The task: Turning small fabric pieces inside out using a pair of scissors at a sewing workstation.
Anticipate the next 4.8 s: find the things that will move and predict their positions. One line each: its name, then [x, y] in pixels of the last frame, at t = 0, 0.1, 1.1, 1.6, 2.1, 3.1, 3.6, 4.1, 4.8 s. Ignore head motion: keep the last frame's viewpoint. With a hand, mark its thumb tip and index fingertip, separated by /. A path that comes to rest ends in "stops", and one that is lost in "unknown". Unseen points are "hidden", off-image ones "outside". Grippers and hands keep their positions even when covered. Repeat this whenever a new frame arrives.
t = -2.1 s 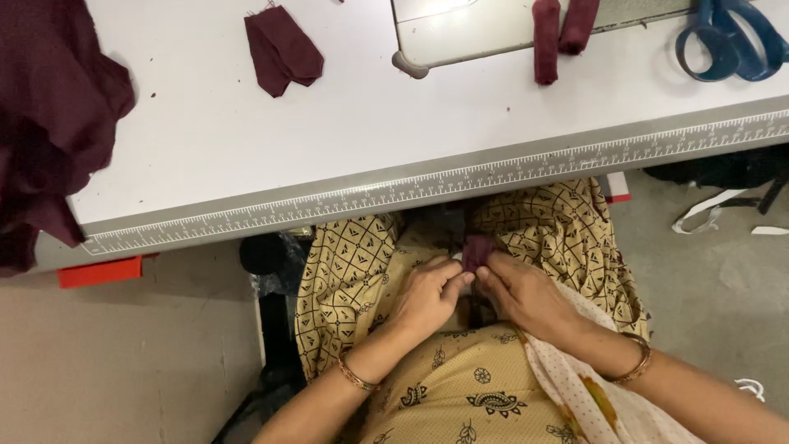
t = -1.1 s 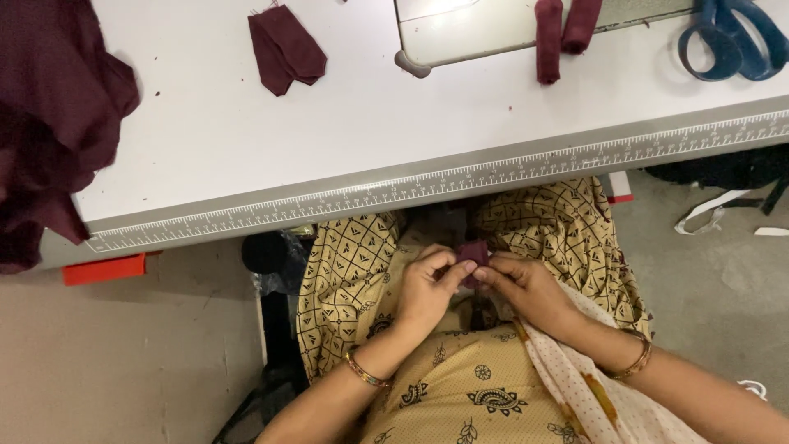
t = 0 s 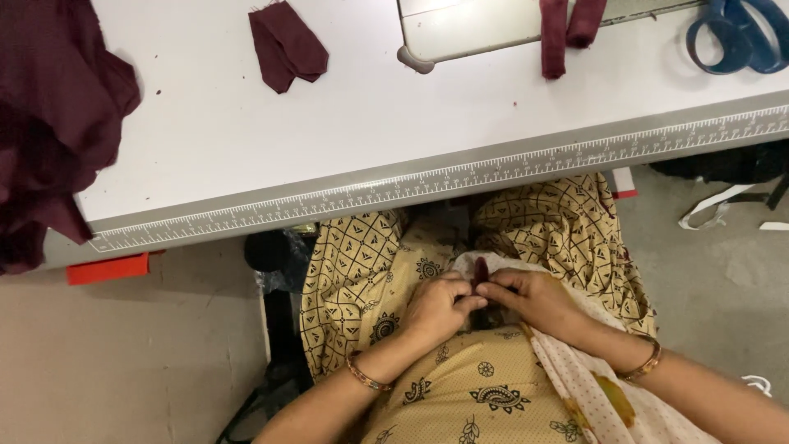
small maroon fabric tube: [480, 273] [479, 272] [461, 244] [476, 262] [489, 283] [490, 286] [481, 283] [488, 287] [477, 276]
black-handled screwdriver: hidden hidden hidden [523, 294] [543, 298] [539, 306] [529, 309] [526, 301] [522, 290]
left hand: [485, 303]/[467, 303] [486, 305]/[470, 309] [487, 266]/[483, 257] [467, 265]/[469, 249] [492, 296]/[490, 290] [484, 288]/[484, 286] [474, 287]/[475, 270] [475, 283]/[480, 278] [471, 281]/[469, 244]
right hand: [485, 293]/[484, 292] [485, 295]/[484, 292] [488, 281]/[499, 221] [498, 291]/[496, 258] [518, 303]/[523, 284] [515, 306]/[511, 279] [506, 308]/[504, 282] [513, 304]/[512, 281] [505, 300]/[500, 277]

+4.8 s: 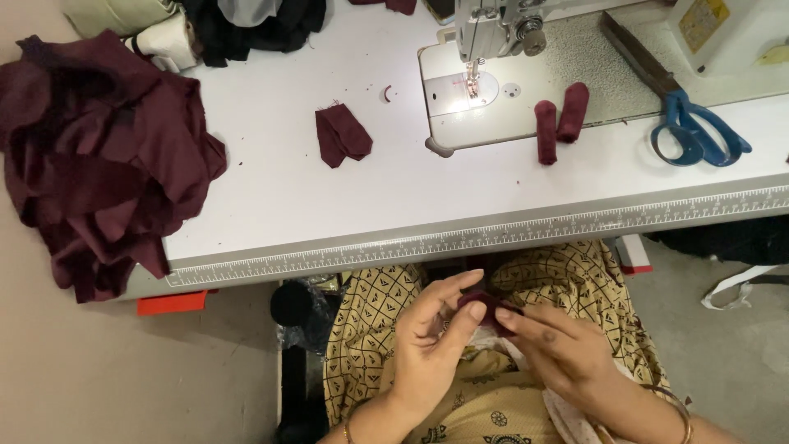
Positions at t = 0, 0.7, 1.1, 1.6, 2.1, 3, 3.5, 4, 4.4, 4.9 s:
small maroon fabric tube: [486, 308] [494, 321] [498, 326] [503, 328] [501, 328] [494, 322] [498, 335] [467, 302] [476, 303] [483, 314]
black-handled screwdriver: [524, 323] [542, 346] [545, 347] [548, 349] [547, 350] [546, 348] [549, 352] [531, 332] [552, 296] [521, 329]
left hand: [480, 310]/[478, 278] [476, 320]/[477, 302] [484, 323]/[485, 311] [498, 331]/[496, 321] [496, 329]/[495, 325] [485, 326]/[482, 307] [505, 345]/[502, 325] [453, 294]/[454, 281] [471, 299]/[469, 287] [471, 304]/[472, 299]
right hand: [511, 335]/[505, 310] [522, 359]/[510, 314] [526, 354]/[507, 319] [531, 354]/[521, 323] [527, 355]/[517, 324] [518, 350]/[519, 323] [520, 356]/[533, 332] [516, 344]/[510, 301] [534, 302]/[528, 288] [501, 334]/[504, 335]

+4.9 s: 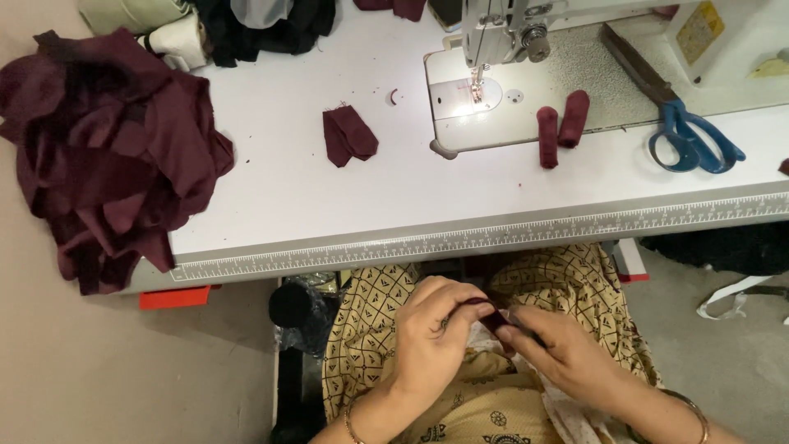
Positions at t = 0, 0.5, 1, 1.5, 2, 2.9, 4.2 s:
small maroon fabric tube: [488, 314] [484, 294] [499, 262] [557, 129] stops
small maroon fabric piece with pointed end: [355, 131] [355, 131] [355, 131] [355, 131] [355, 131] [371, 118] [530, 312]
black-handled screwdriver: [525, 331] [540, 288] [542, 279] [636, 145] [575, 235] [549, 272] [592, 263]
left hand: [477, 304]/[479, 299] [468, 282]/[467, 274] [466, 276]/[462, 250] [460, 280]/[460, 255] [366, 117]/[362, 118] [357, 118]/[354, 119] [518, 318]/[515, 287]
right hand: [506, 335]/[508, 336] [510, 296]/[497, 273] [514, 289]/[514, 284] [596, 147]/[603, 141] [569, 246]/[558, 240] [540, 290]/[522, 276] [561, 280]/[557, 272]

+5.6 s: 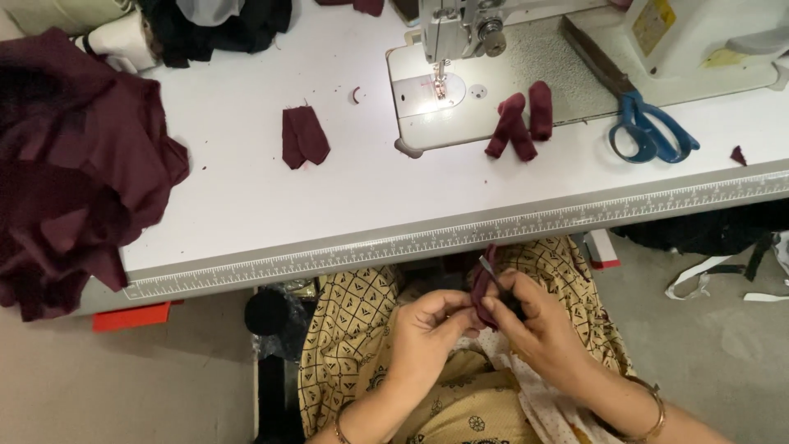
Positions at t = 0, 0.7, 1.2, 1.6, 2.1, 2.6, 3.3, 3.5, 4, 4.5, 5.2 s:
small maroon fabric piece with pointed end: [485, 287] [482, 294] [476, 284] [482, 293] [486, 279] [485, 286] [484, 282] [483, 284] [479, 272] [461, 266] [438, 256]
black-handled screwdriver: [503, 290] [507, 285] [512, 295] [506, 304] [512, 298] [505, 308] [516, 306] [517, 299] [512, 305] [509, 323] [479, 302]
left hand: [472, 313]/[477, 303] [463, 306]/[463, 300] [467, 310]/[466, 305] [467, 312]/[462, 302] [477, 316]/[479, 297] [473, 316]/[469, 310] [473, 317]/[464, 300] [475, 317]/[467, 303] [485, 314]/[478, 299] [472, 293]/[471, 288] [446, 280]/[448, 273]
right hand: [491, 306]/[490, 300] [500, 305]/[498, 311] [488, 319]/[493, 309] [491, 322]/[497, 311] [502, 315]/[506, 303] [495, 322]/[500, 309] [494, 321]/[500, 297] [499, 319]/[503, 295] [505, 322]/[516, 305] [500, 326]/[497, 306] [488, 313]/[490, 331]

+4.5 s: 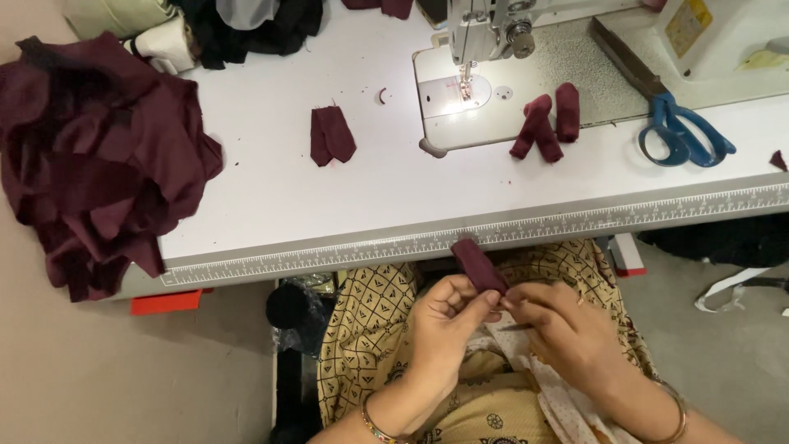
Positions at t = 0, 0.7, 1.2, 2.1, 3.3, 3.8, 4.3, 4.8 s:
small maroon fabric piece with pointed end: [480, 268] [456, 257] [468, 266] [472, 286] [490, 295] [490, 303] [467, 294] [470, 291]
black-handled screwdriver: [528, 326] [497, 304] [495, 340] [481, 350] stops
left hand: [491, 294]/[489, 290] [465, 281]/[466, 274] [476, 295]/[474, 285] [477, 313]/[470, 305] [478, 319]/[475, 323] [478, 325]/[479, 326] [481, 321]/[481, 323] [481, 320]/[480, 319]
right hand: [519, 328]/[516, 308] [507, 315]/[509, 333] [486, 323]/[482, 330] [484, 303]/[475, 306] [490, 322]/[493, 322] [491, 331]/[498, 332] [493, 319]/[495, 308] [492, 317]/[495, 314]

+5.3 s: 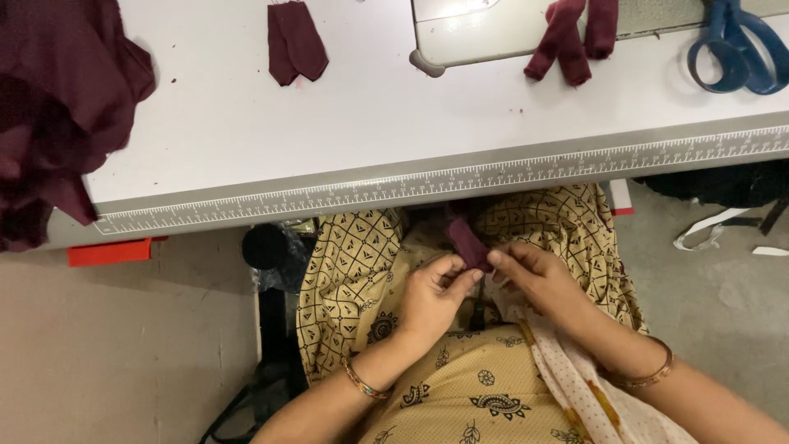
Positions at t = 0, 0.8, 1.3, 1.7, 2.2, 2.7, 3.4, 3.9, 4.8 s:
small maroon fabric piece with pointed end: [469, 244] [492, 271] [491, 262] [490, 260] [491, 259] [490, 269] [490, 261] [491, 270] [484, 284]
left hand: [478, 273]/[478, 270] [478, 284]/[475, 285] [478, 282]/[473, 277] [480, 281]/[473, 277] [479, 278]/[476, 282] [481, 290]/[472, 289] [479, 277]/[477, 275] [480, 285]/[479, 286] [478, 280]/[474, 283]
right hand: [500, 257]/[494, 262] [492, 289]/[498, 288] [495, 280]/[489, 274] [493, 279]/[485, 270] [496, 282]/[490, 283] [493, 294]/[496, 302] [494, 283]/[493, 283] [493, 291]/[492, 292] [488, 290]/[490, 292]

